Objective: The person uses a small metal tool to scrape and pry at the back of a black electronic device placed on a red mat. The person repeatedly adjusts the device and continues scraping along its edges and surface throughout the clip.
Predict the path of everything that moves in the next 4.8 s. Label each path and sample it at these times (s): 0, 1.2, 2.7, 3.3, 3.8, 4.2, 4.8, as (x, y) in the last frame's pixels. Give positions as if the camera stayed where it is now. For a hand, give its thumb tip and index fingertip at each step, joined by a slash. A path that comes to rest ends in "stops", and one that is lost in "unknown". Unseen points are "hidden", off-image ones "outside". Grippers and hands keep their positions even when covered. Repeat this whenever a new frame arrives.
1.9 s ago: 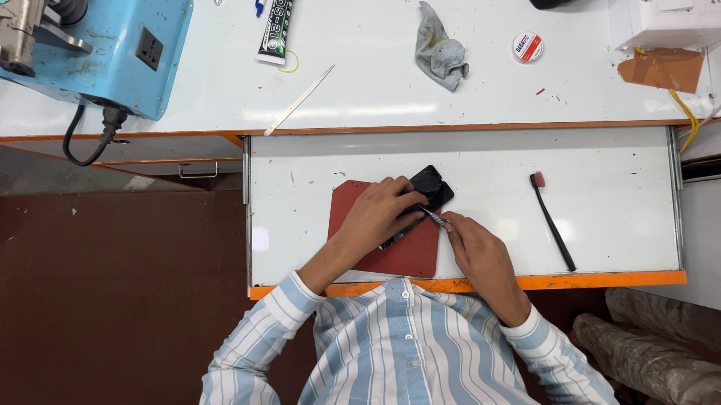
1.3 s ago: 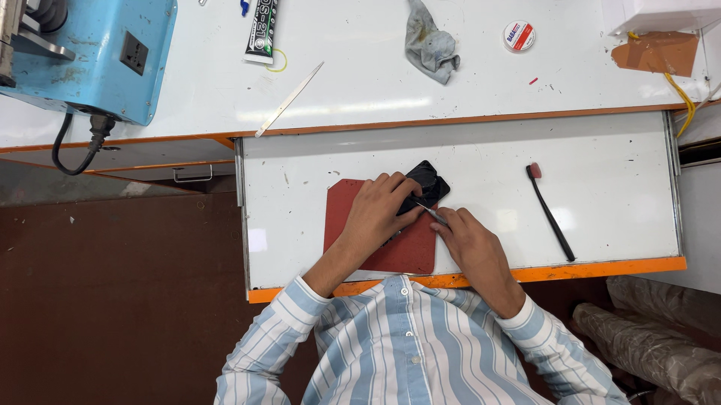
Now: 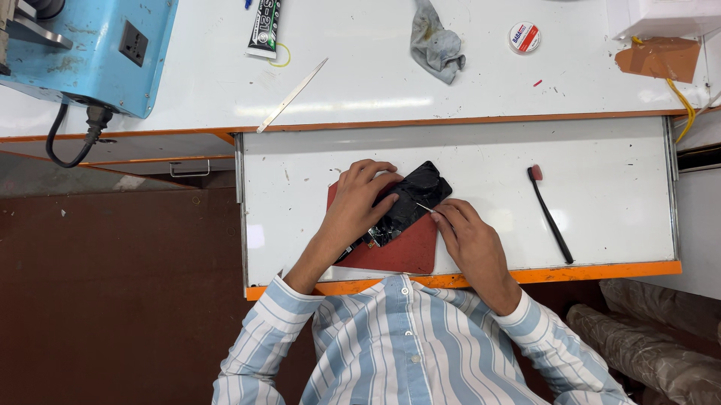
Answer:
left hand: (395, 199)/(400, 179) (391, 196)/(393, 176) (424, 223)/(425, 213) (424, 227)/(427, 210) (423, 232)/(426, 209) (426, 224)/(428, 210) (418, 176)/(418, 161)

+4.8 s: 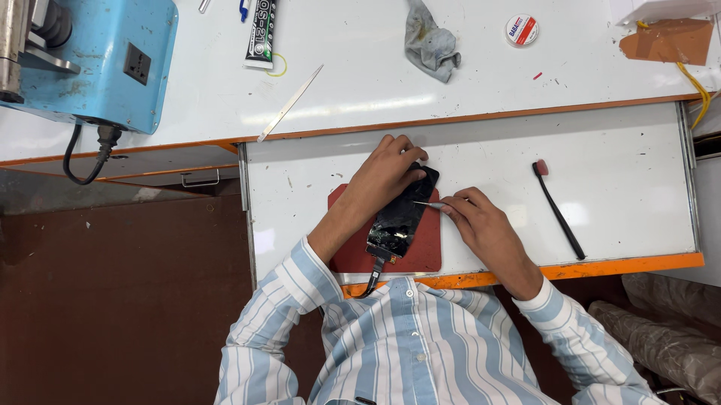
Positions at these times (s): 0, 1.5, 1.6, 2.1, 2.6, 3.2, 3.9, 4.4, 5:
left hand: (423, 176)/(423, 161) (406, 233)/(401, 178) (408, 233)/(401, 178) (410, 233)/(403, 180) stops
right hand: (444, 212)/(443, 202) (445, 209)/(432, 193) (436, 214)/(431, 198) (434, 205)/(436, 194) (435, 195)/(441, 190) (429, 206)/(439, 190) (436, 204)/(441, 193) (434, 206)/(441, 193) (432, 199)/(437, 190)

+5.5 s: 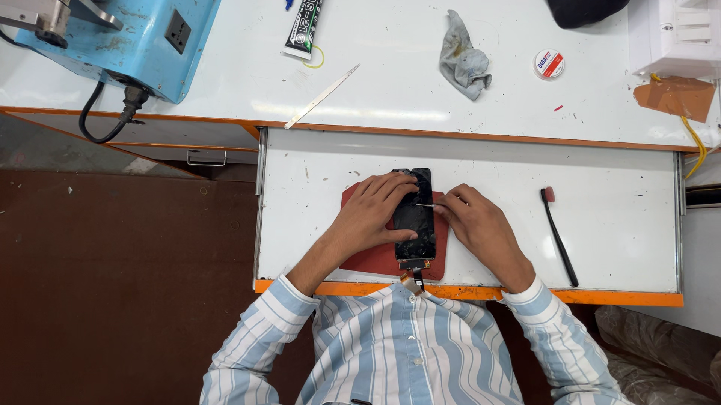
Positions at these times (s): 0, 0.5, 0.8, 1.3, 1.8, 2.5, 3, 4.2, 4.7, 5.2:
black phone display with flex cable: (415, 216) (414, 216) (414, 216) (413, 216) (411, 216) (409, 221) (409, 223) (410, 223) (409, 227) (411, 230)
small metal screwdriver: (439, 206) (438, 207) (439, 208) (439, 210) (432, 209) (431, 211) (447, 212) stops
left hand: (415, 241)/(413, 191) (414, 241)/(413, 190) (415, 242)/(412, 191) (415, 244)/(412, 190) (411, 249)/(408, 194) (415, 198)/(421, 191) (434, 221)/(429, 206) (439, 219)/(438, 213) stops
right hand: (438, 213)/(442, 205) (437, 212)/(443, 205) (435, 217)/(443, 204) (433, 216)/(442, 208) (429, 214)/(440, 208) (430, 209)/(434, 198) (435, 216)/(444, 206) (451, 223)/(459, 208) (457, 217)/(458, 202) (462, 214)/(462, 200)

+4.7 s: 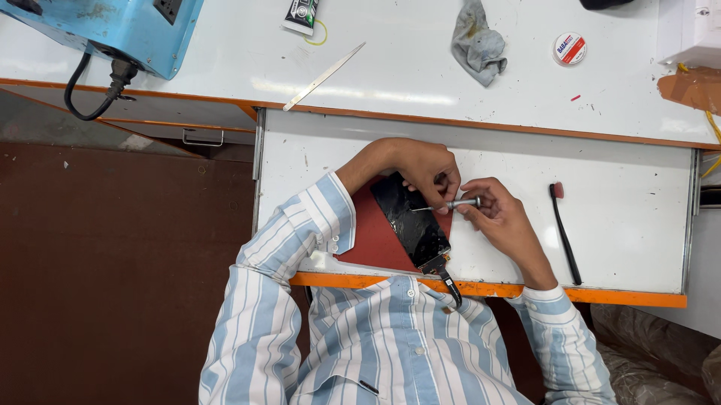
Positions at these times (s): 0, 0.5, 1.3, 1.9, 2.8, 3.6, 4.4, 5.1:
small metal screwdriver: (453, 204) (453, 201) (453, 203) (452, 206) (454, 201) (452, 203) (449, 208) (440, 222)
right hand: (459, 208)/(462, 193) (465, 206)/(466, 190) (461, 210)/(462, 197) (465, 203)/(465, 204) (462, 206)/(464, 189) (455, 213)/(458, 198) (449, 215)/(452, 201) (442, 235)/(446, 219)

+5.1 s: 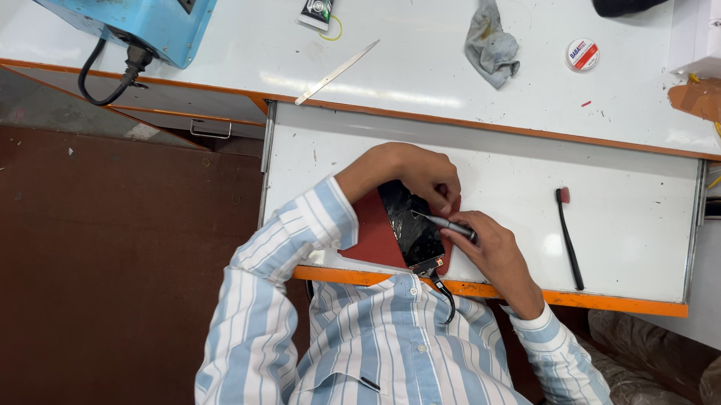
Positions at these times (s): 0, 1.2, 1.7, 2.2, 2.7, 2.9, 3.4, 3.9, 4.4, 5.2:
black phone display with flex cable: (410, 220) (420, 209) (421, 208) (421, 208) (421, 208) (421, 208) (422, 209) (430, 218) stops
small metal screwdriver: (444, 223) (441, 207) (442, 203) (438, 202) (439, 200) (440, 201) (438, 201) (446, 203) (455, 202) (450, 197)
left hand: (442, 214)/(444, 212) (410, 234)/(415, 181) (413, 233)/(416, 183) (414, 234)/(417, 182) (414, 233)/(414, 186) (414, 233)/(414, 185) (420, 223)/(428, 185) (437, 217)/(436, 198) (443, 209)/(438, 199) (435, 207)/(439, 193)
right hand: (445, 236)/(450, 220) (433, 217)/(444, 201) (434, 216)/(439, 199) (437, 204)/(444, 192) (437, 205)/(442, 194) (432, 209)/(444, 193) (437, 197)/(443, 188) (448, 214)/(449, 201) (454, 209)/(460, 194) (451, 209)/(458, 192)

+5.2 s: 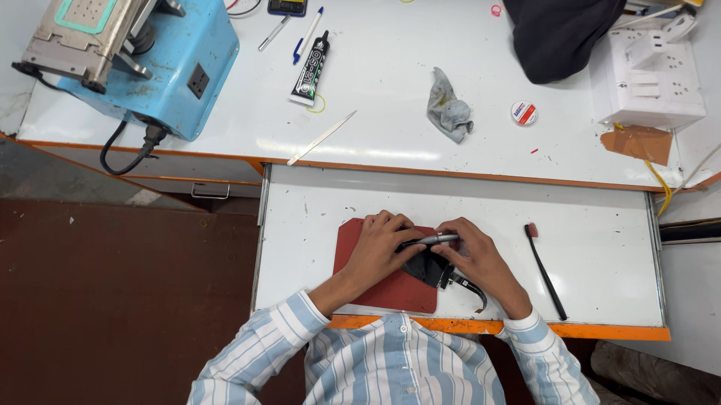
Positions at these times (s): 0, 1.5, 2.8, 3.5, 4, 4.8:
black phone display with flex cable: (419, 258) (416, 248) (400, 248) (398, 252) (393, 261) (406, 259)
small metal screwdriver: (434, 240) (433, 224) (415, 237) (412, 242) (407, 248) (428, 235)
left hand: (421, 250)/(424, 236) (420, 233)/(417, 223) (382, 199)/(393, 199) (380, 220)/(389, 214) (380, 240)/(396, 229) (388, 242)/(398, 235)
right hand: (436, 250)/(441, 234) (432, 230)/(435, 221) (419, 242)/(419, 230) (417, 246)/(419, 239) (402, 255)/(409, 242) (428, 230)/(423, 241)

